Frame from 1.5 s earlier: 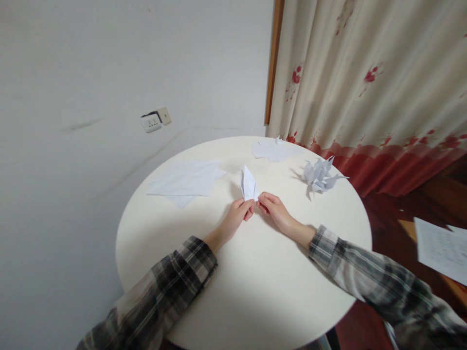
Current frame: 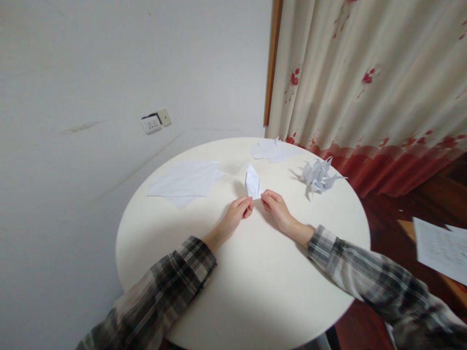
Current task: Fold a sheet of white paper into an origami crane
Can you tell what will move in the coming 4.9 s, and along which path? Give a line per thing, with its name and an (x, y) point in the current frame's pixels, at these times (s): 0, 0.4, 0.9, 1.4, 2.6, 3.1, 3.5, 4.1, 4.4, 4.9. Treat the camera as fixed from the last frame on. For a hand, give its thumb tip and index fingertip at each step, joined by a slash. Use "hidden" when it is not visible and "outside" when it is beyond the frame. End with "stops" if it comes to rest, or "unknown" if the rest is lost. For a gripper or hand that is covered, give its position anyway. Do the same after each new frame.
partly folded white origami paper: (252, 183) (254, 183) (253, 188) (249, 193) (245, 196) (247, 197) (251, 191) (254, 188) stops
left hand: (253, 198)/(251, 210) (253, 199)/(251, 211) (255, 199)/(252, 212) (250, 196)/(246, 207) (243, 192)/(241, 204) (247, 193)/(243, 208) (252, 198)/(249, 203) (255, 202)/(254, 207) stops
right hand: (261, 195)/(264, 203) (258, 197)/(262, 207) (255, 202)/(258, 209) (252, 205)/(254, 212) (261, 194)/(264, 207) (253, 205)/(263, 212) (255, 204)/(264, 210) stops

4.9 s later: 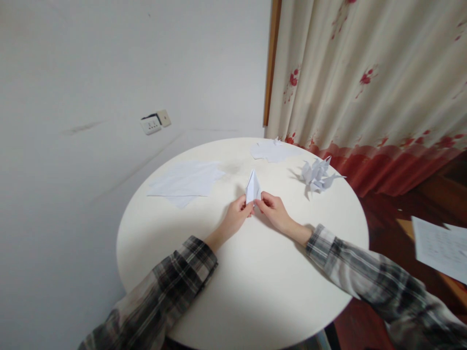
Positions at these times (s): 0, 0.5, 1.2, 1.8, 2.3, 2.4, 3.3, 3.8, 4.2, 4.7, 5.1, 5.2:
left hand: (254, 203)/(253, 208) (252, 201)/(250, 205) (251, 201)/(249, 201) (253, 203)/(250, 200) (255, 205)/(252, 204) (255, 205)/(252, 204) (258, 206)/(253, 206) (258, 206)/(253, 203) (255, 200)/(254, 196) stops
right hand: (256, 201)/(261, 209) (255, 202)/(260, 211) (255, 202)/(260, 212) (257, 200)/(261, 209) (256, 204)/(259, 206) (256, 204)/(260, 206) (257, 200)/(257, 205) (256, 199)/(257, 205) (258, 199)/(260, 203) (258, 198)/(257, 201) stops

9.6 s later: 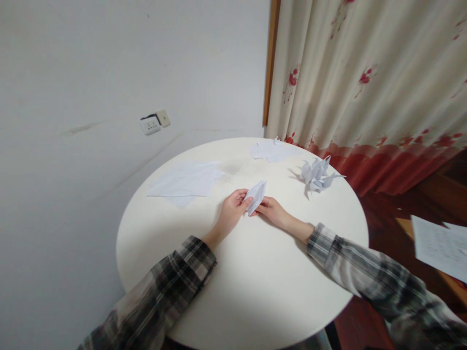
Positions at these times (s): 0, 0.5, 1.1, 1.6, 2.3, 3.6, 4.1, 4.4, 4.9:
left hand: (253, 198)/(250, 193) (254, 199)/(252, 193) (254, 199)/(256, 202) (252, 200)/(254, 202) (253, 199)/(254, 201) (255, 203)/(257, 194) (256, 204)/(255, 196) stops
right hand: (251, 207)/(249, 210) (252, 206)/(249, 208) (250, 208)/(250, 213) (250, 208)/(249, 212) (250, 209)/(250, 213) (256, 200)/(254, 202) stops

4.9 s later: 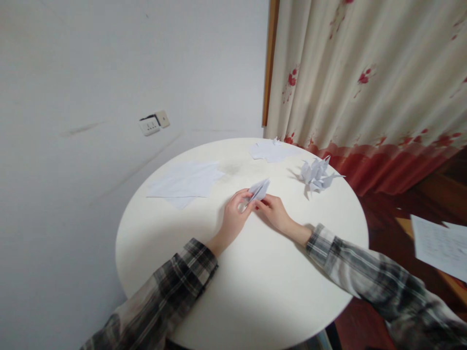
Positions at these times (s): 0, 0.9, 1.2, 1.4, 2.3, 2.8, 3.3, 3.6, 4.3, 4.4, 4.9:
partly folded white origami paper: (258, 191) (256, 193) (256, 194) (255, 195) (255, 197) (254, 197) (254, 197) (254, 198) (252, 200) stops
right hand: (255, 202)/(253, 205) (253, 204)/(252, 209) (252, 205)/(252, 211) (252, 207)/(250, 210) (254, 208)/(251, 208) (254, 210)/(251, 210) (254, 210)/(251, 210) (254, 211)/(251, 212) (254, 212)/(251, 214) (254, 213)/(251, 215) (262, 200)/(258, 198)

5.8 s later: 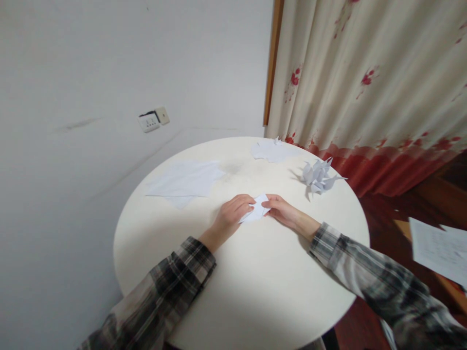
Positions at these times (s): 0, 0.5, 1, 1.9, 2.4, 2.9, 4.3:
partly folded white origami paper: (256, 209) (259, 211) (258, 210) (258, 211) (260, 210) (250, 202) (251, 206)
left hand: (253, 214)/(253, 215) (255, 217)/(257, 219) (256, 215)/(258, 214) (256, 213)/(258, 212) (255, 212)/(260, 210) (253, 202)/(253, 199) (249, 194)/(251, 194)
right hand: (261, 207)/(259, 206) (260, 214)/(259, 210) (256, 215)/(258, 208) (264, 208)/(261, 208) (265, 205)/(263, 205) (258, 206)/(258, 204) (255, 215)/(263, 213)

